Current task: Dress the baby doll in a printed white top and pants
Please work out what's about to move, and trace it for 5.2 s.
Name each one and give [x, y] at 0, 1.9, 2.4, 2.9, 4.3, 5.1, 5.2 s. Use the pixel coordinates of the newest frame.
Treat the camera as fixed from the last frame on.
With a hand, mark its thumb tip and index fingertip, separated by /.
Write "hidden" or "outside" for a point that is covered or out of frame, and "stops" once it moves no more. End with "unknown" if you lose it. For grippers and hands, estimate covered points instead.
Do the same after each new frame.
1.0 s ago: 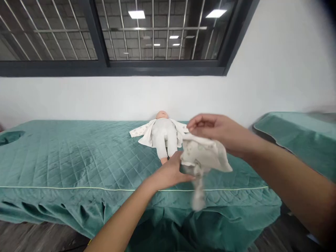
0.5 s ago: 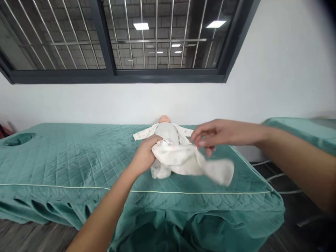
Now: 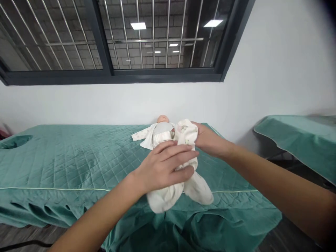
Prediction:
printed white baby pants: [181, 175] [163, 142] [162, 142] [162, 144] [168, 156] [174, 151] [174, 149]
left hand: [188, 168]/[194, 170] [161, 108]/[154, 107] [161, 101]/[155, 109] [165, 101]/[158, 110] [177, 137]/[180, 133] [179, 145]/[179, 138] [177, 133]/[177, 130]

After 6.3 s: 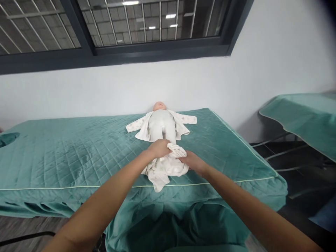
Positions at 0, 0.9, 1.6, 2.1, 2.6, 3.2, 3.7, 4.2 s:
printed white baby pants: [165, 165] [171, 155] [165, 144] [161, 144] [162, 143] [161, 145] [163, 144] [161, 147]
left hand: [171, 150]/[171, 148] [173, 145]/[174, 134] [166, 133]/[165, 127] [157, 130]/[157, 128] [160, 137]/[159, 126] [157, 131]/[155, 128] [160, 139]/[161, 137] [154, 130]/[156, 133]
right hand: [175, 158]/[173, 156] [184, 141]/[180, 138] [177, 133]/[177, 133] [156, 133]/[158, 135] [158, 126]/[160, 129] [157, 134]/[160, 133] [162, 129]/[162, 129] [159, 141]/[154, 138]

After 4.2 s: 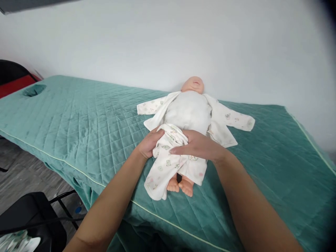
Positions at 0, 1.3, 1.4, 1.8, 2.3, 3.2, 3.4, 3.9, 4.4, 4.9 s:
printed white baby pants: [172, 160] [185, 166] [188, 169] [189, 176] [188, 187] [180, 184] [175, 179] [172, 169] [172, 156] [174, 154]
left hand: [169, 127]/[173, 129] [185, 152]/[181, 141] [182, 149]/[178, 141] [178, 168]/[177, 163] [174, 202]/[170, 186] [160, 170]/[160, 165] [158, 156]/[158, 152] [160, 143]/[160, 140] [161, 128]/[164, 125] [154, 135]/[152, 139]
right hand: [171, 151]/[165, 141] [181, 143]/[178, 135] [181, 144]/[178, 137] [182, 152]/[181, 147] [188, 156]/[178, 157] [171, 160]/[178, 161] [171, 160]/[173, 158] [173, 158]/[169, 150] [177, 143]/[176, 143] [179, 134]/[180, 137]

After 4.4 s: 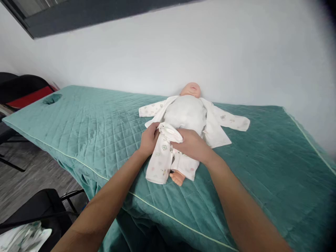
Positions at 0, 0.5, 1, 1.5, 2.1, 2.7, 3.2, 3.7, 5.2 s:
printed white baby pants: [169, 154] [171, 152] [171, 155] [173, 155] [174, 154] [174, 153] [177, 151] [176, 158] [180, 143]
left hand: [159, 129]/[162, 126] [153, 135]/[151, 139] [158, 145]/[157, 144] [160, 146]/[157, 144] [160, 146]/[157, 142] [156, 137]/[152, 132] [154, 130]/[153, 129] [169, 134]/[166, 135] [166, 116]/[161, 121]
right hand: [173, 142]/[172, 142] [175, 134]/[175, 136] [168, 143]/[166, 134] [174, 141]/[172, 140] [176, 138]/[172, 137] [173, 137]/[171, 136] [188, 123]/[182, 129] [180, 150]/[185, 150] [204, 115]/[205, 118]

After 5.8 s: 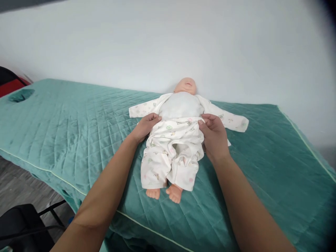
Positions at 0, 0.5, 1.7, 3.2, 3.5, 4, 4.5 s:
printed white baby pants: [173, 149] [174, 151] [174, 150] [176, 153] [180, 153] stops
left hand: [163, 116]/[158, 122] [162, 130]/[163, 125] [161, 123]/[161, 121] [165, 127]/[169, 120] [166, 126]/[171, 117] [168, 124]/[172, 119] [158, 115]/[163, 114]
right hand: [198, 119]/[202, 116] [196, 120]/[199, 113] [193, 134]/[198, 132] [194, 132]/[200, 124] [194, 126]/[202, 120] [197, 124]/[195, 120] [206, 120]/[207, 119]

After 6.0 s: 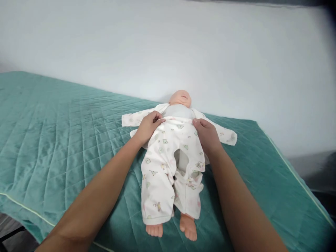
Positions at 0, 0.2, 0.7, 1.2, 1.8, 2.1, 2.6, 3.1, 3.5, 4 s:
left hand: [164, 119]/[161, 121] [162, 121]/[161, 122] [160, 122]/[158, 125] [158, 118]/[157, 124] [159, 130]/[160, 125] [158, 127]/[157, 124] [152, 122]/[156, 121] [159, 126]/[161, 126] [166, 128]/[169, 123] [166, 127]/[169, 122]
right hand: [192, 120]/[195, 129] [190, 124]/[192, 129] [194, 131]/[196, 134] [195, 125]/[195, 126] [195, 131]/[195, 131] [196, 127]/[196, 133] [200, 133]/[202, 133] [196, 137]/[198, 139] [192, 135]/[190, 129] [195, 136]/[192, 131]

